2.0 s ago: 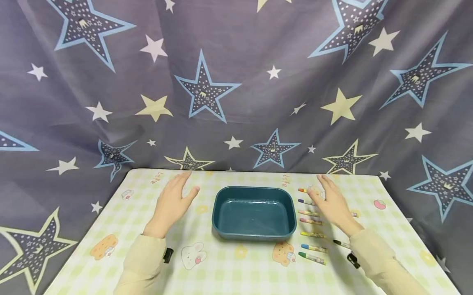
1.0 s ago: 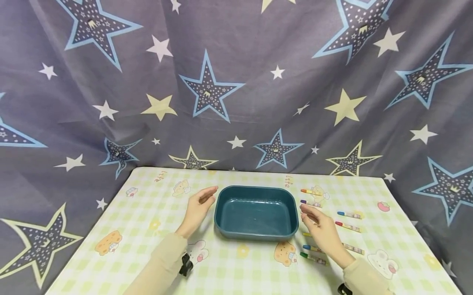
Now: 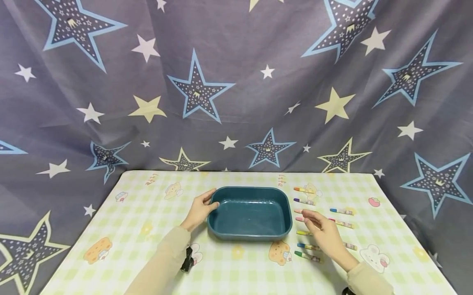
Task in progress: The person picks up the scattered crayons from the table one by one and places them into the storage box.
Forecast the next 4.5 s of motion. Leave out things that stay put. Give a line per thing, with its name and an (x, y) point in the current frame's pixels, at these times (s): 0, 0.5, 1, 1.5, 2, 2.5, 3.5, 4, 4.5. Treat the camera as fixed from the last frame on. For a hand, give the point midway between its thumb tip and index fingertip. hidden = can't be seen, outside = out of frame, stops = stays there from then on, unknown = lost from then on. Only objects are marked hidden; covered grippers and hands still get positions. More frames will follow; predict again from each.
orange crayon: (305, 190) (305, 190) (305, 190) (305, 190) (304, 190) (303, 188) (300, 181) (281, 181) (257, 196)
right hand: (295, 213) (304, 197) (306, 183) (300, 186) (298, 190) (298, 189) (296, 181) (278, 182) (255, 195)

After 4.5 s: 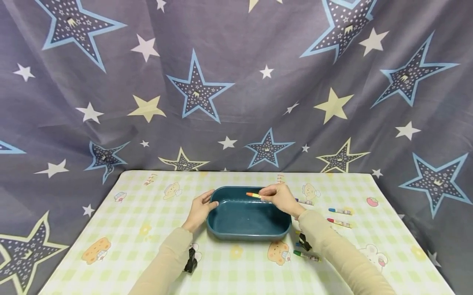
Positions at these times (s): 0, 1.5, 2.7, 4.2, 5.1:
orange crayon: (256, 196) (252, 205) stops
purple crayon: hidden hidden (303, 200) (256, 196) (255, 202)
right hand: (254, 195) (258, 187) (296, 198) (250, 194) (247, 196)

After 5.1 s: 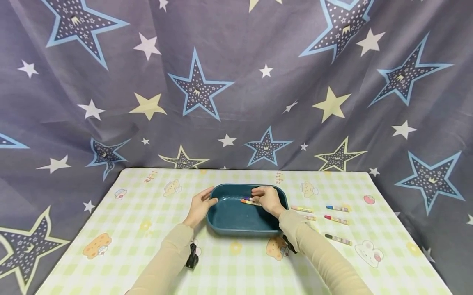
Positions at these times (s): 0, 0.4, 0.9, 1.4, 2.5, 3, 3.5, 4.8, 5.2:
pale peach crayon: (302, 209) (302, 209) (302, 209) (302, 209) (303, 201) (290, 188) (254, 194) (251, 212) (251, 212)
right hand: (246, 194) (250, 189) (285, 191) (298, 205) (300, 201) (284, 187) (252, 195) (248, 197) (269, 189)

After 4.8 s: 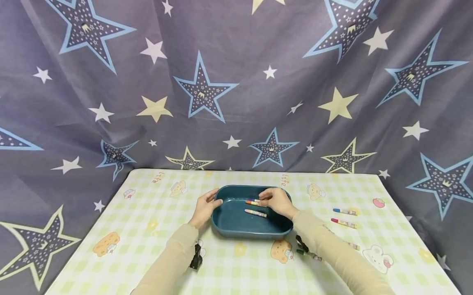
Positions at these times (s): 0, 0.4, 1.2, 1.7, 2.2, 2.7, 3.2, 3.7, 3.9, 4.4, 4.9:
pink crayon: (310, 219) (310, 219) (310, 220) (308, 218) (309, 197) (278, 192) (255, 203) (255, 208) stops
right hand: (253, 199) (274, 190) (303, 217) (303, 217) (305, 198) (274, 192) (252, 201) (253, 207) (253, 207) (251, 198) (278, 197)

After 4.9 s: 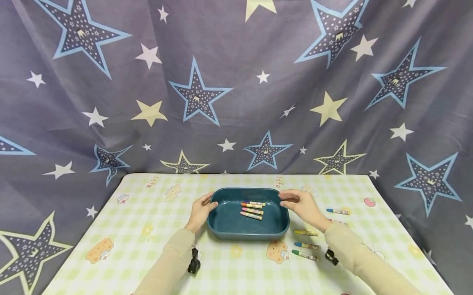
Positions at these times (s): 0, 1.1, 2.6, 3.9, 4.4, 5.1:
yellow crayon: (306, 233) (304, 232) (269, 196) (251, 208) stops
right hand: (272, 198) (296, 229) (263, 194) (245, 205) (243, 203) (276, 209)

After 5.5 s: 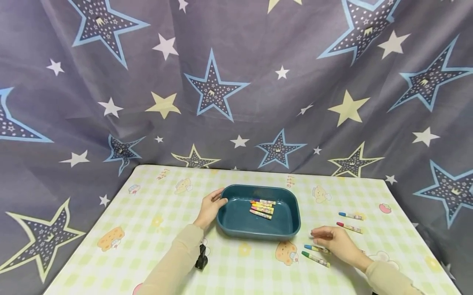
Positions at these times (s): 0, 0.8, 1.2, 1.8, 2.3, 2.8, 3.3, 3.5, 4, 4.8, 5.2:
light blue crayon: (317, 248) (316, 247) (314, 245) (312, 214) (277, 200) (261, 206) (259, 214) stops
right hand: (304, 234) (306, 244) (305, 242) (304, 213) (270, 199) (253, 209) (253, 211) (252, 211) (253, 208) (284, 212) (301, 238)

